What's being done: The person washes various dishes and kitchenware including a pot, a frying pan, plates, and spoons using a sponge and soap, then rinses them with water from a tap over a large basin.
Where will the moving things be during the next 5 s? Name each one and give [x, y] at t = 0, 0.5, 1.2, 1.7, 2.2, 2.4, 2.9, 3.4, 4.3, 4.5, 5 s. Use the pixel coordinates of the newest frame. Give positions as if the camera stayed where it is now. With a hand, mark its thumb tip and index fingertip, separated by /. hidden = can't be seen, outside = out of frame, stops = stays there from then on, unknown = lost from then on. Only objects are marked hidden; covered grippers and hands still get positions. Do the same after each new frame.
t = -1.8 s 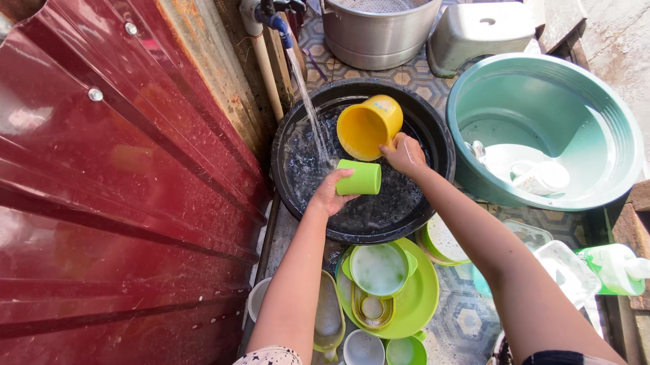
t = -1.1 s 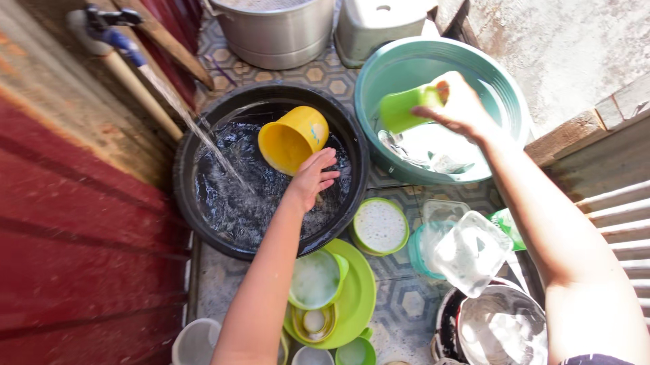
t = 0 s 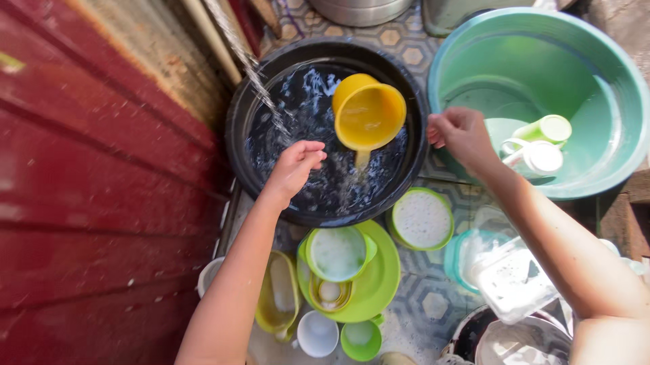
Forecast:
yellow plastic water dipper: [369, 113] [349, 74] [338, 140] [458, 138] [516, 145] [516, 120] [348, 95] [342, 109] [336, 74] [348, 99] [336, 97]
green plastic mug: [361, 339] [361, 339] [364, 338] [437, 238] [449, 232] [444, 217] [323, 163] [332, 167] [326, 156] [323, 164] [334, 153]
left hand: [319, 153]/[323, 147] [277, 271]/[275, 253] [356, 343]/[376, 315] [438, 263]/[443, 205] [443, 205]/[455, 214] [440, 179]/[464, 211] [331, 174]/[317, 143] [329, 180]/[324, 152] [334, 173]/[325, 138] [330, 180]/[318, 144] [339, 173]/[320, 132]
right hand: [433, 120]/[432, 130] [345, 107]/[349, 106] [360, 164]/[372, 164] [443, 180]/[443, 173] [487, 187]/[491, 176] [480, 174]/[477, 167] [376, 124]/[379, 121] [351, 132]/[358, 140] [357, 112]/[367, 106] [371, 125]/[374, 123] [346, 129]/[349, 135]

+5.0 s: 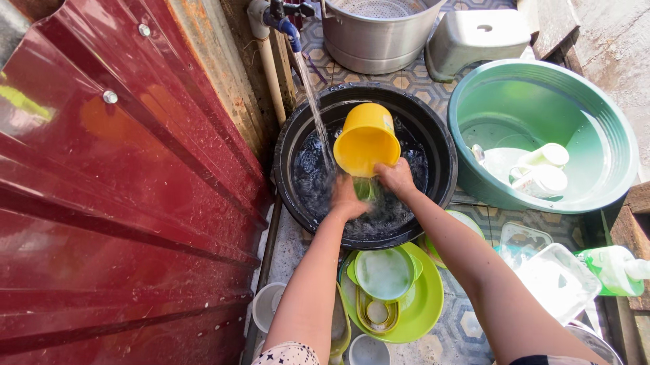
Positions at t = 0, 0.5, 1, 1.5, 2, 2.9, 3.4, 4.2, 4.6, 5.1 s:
yellow plastic water dipper: [367, 140] [373, 132] [385, 143] [385, 143] [385, 143] [377, 136] [409, 176] [502, 178] [528, 167] [457, 123]
green plastic mug: [364, 189] [366, 180] [436, 138] [512, 130] [508, 132] [526, 138] stops
white mug with blue print: [368, 352] [368, 352] [368, 352] [368, 352] [368, 352] [368, 352] [358, 364] [471, 254] [475, 244] [377, 186]
left hand: [369, 207]/[348, 171] [348, 167]/[363, 169] [372, 157]/[390, 171] [367, 188]/[361, 185] [360, 185]/[354, 177] outside/[384, 346] outside [477, 272]/[463, 221] [457, 219]/[482, 228] [384, 181]/[370, 167]
right hand: [376, 167]/[378, 172] [384, 152]/[396, 150] [442, 153]/[443, 114] [508, 140]/[528, 114] [509, 135]/[522, 116] [379, 164]/[388, 167] [410, 202]/[415, 204] [482, 211]/[480, 202] [500, 204]/[503, 195] [451, 166]/[454, 169]

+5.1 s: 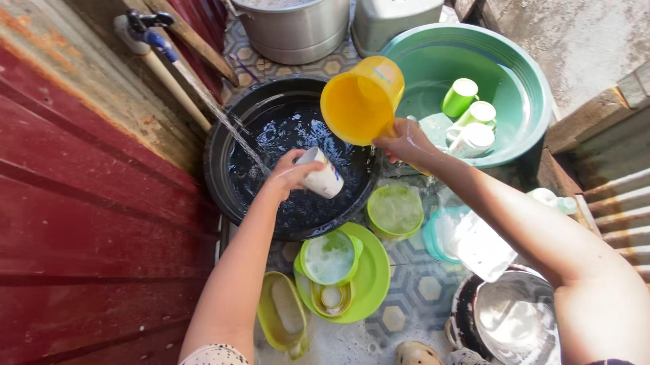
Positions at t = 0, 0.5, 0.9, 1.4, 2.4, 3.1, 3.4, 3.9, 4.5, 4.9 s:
yellow plastic water dipper: [362, 100] [307, 138] [301, 132] [290, 113] [298, 137] [312, 126] stops
white mug with blue print: [320, 172] [300, 192] [300, 184] [299, 171] [303, 186] [299, 167] [309, 156] [422, 93] [419, 99] [429, 93]
left hand: [320, 167]/[310, 156] [307, 207]/[288, 176] [307, 198]/[288, 174] [279, 162]/[295, 158] [307, 199]/[292, 171] [278, 154]/[299, 157] [287, 146]/[314, 152] [300, 178]/[292, 169] [291, 179]/[286, 174] [287, 175]/[281, 170]
right hand: [374, 141]/[379, 143] [331, 160]/[332, 159] [316, 155]/[324, 158] [307, 139]/[316, 142] [316, 162]/[334, 162] [300, 159]/[303, 137] [306, 166]/[312, 134] [417, 96]/[445, 75] [415, 109]/[426, 82] [376, 109]/[383, 107]

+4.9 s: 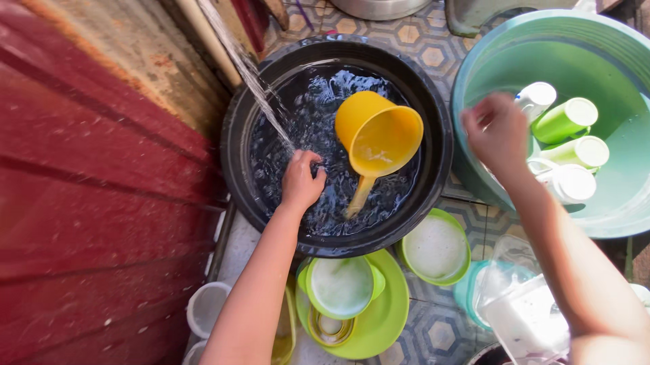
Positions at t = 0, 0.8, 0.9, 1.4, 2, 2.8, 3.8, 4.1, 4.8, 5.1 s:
yellow plastic water dipper: [378, 134] [330, 142] [335, 140] [389, 186] [602, 254] outside [506, 180] [369, 143] [367, 153] [355, 134]
tall translucent plastic tumbler: [208, 309] [215, 308] [214, 309] outside [484, 322] [506, 299] [359, 203] [323, 190] [325, 175] [334, 181]
left hand: [322, 168]/[317, 160] [217, 339]/[207, 276] [215, 338]/[208, 275] outside/[313, 280] [489, 299]/[496, 255] [496, 248]/[515, 252] [375, 176]/[367, 166] [348, 183]/[314, 146] [333, 196]/[309, 152] [337, 204]/[318, 146]
right hand: [463, 120]/[473, 120] [355, 153]/[380, 148] [365, 164]/[378, 157] [401, 202]/[407, 203] [527, 255]/[526, 246] [600, 305]/[600, 297] [475, 210]/[493, 201] [399, 169]/[402, 167] [382, 175]/[402, 180] [380, 169]/[395, 163]

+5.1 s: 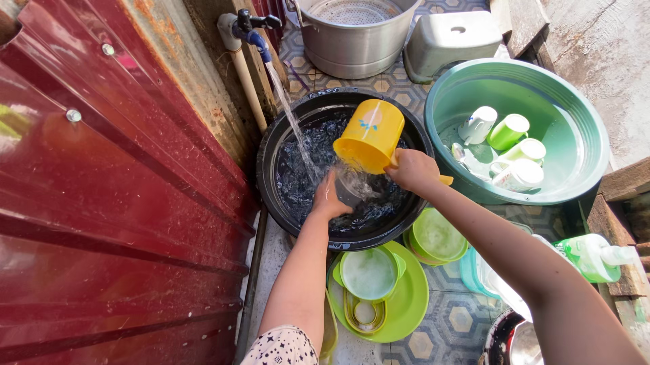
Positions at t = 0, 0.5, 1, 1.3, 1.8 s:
yellow plastic water dipper: [370, 136] [389, 121] [379, 156] [375, 155] [367, 148]
tall translucent plastic tumbler: [349, 189] [335, 185] [338, 183] [342, 184] [337, 196]
left hand: [353, 210]/[331, 165] [313, 163]/[344, 164] [350, 194]/[324, 157] [335, 190]/[337, 162] [348, 182]/[318, 163]
right hand: [385, 169]/[394, 164] [404, 156]/[413, 152] [398, 181]/[397, 181] [401, 166]/[402, 159] [390, 172]/[398, 155]

